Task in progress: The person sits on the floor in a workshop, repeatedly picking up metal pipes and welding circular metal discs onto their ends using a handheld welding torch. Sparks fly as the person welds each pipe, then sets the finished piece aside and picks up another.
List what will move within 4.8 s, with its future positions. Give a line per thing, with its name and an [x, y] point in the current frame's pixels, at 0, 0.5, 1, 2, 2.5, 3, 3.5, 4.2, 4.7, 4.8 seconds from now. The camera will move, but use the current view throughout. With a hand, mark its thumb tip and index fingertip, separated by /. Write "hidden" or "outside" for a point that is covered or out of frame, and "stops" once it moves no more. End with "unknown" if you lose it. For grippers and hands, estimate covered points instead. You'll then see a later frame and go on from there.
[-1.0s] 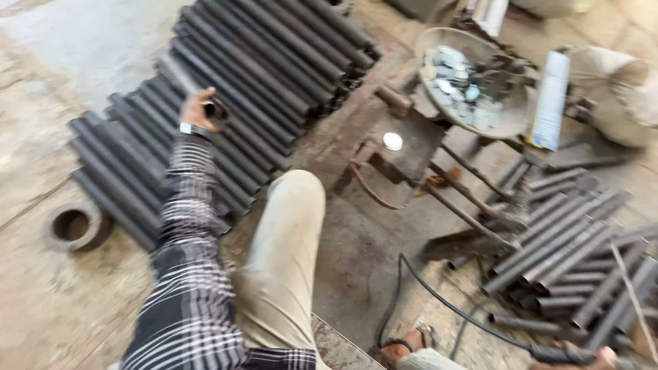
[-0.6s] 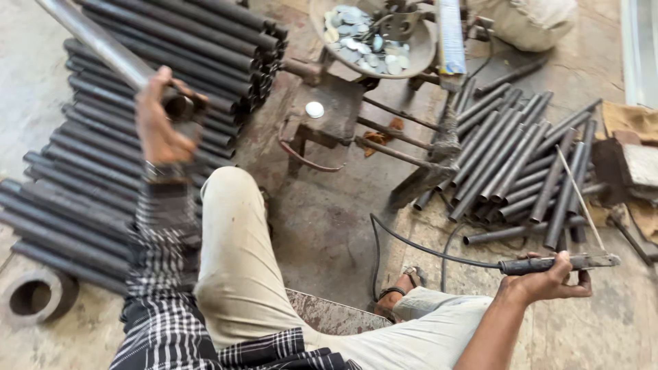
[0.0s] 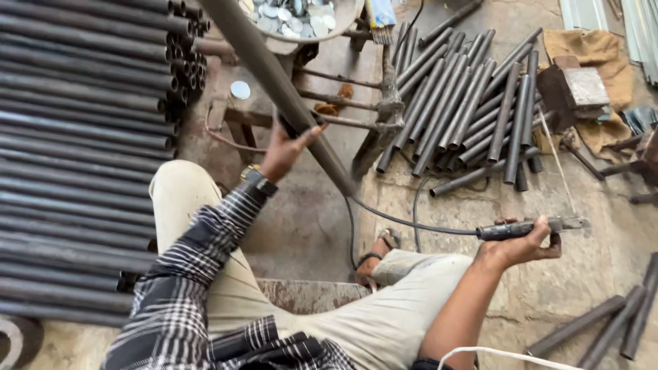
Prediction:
long dark metal pipe: [276, 84] [311, 131] [315, 142] stops
handheld welding torch with electrode: [532, 228] [529, 216] [514, 196] [434, 172] [420, 177] [421, 178] [415, 176] [407, 171] stops
small round metal disc: [240, 89] [240, 89] [240, 89] [251, 104] [285, 84] [319, 89] stops
left hand: [313, 132]/[303, 115] [317, 166]/[304, 146] [326, 181]/[301, 160] [254, 114]/[242, 101] [283, 94]/[280, 84] [315, 95]/[312, 85] [316, 96]/[312, 87] [315, 95]/[310, 89] [322, 96]/[313, 89] [322, 93]/[313, 84]
right hand: [544, 220]/[552, 232] [534, 205]/[552, 216] [516, 190]/[538, 196] [419, 170]/[452, 165] [403, 181]/[438, 169] [403, 185]/[439, 172] [396, 183]/[432, 169] [386, 179]/[424, 163] stops

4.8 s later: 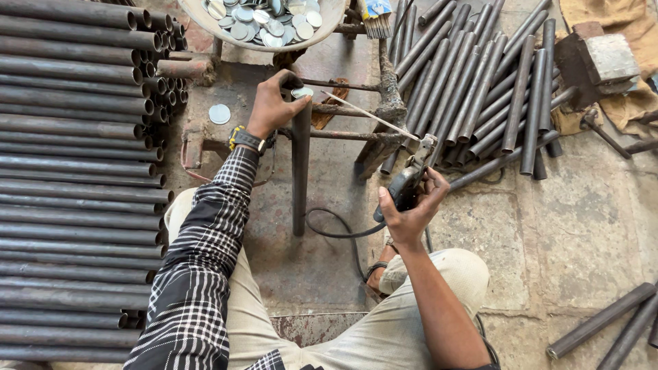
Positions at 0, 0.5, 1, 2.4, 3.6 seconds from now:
left hand: [308, 94]/[297, 84] [286, 84]/[287, 74] [294, 98]/[290, 89] [302, 98]/[294, 88] [285, 83]/[287, 86]

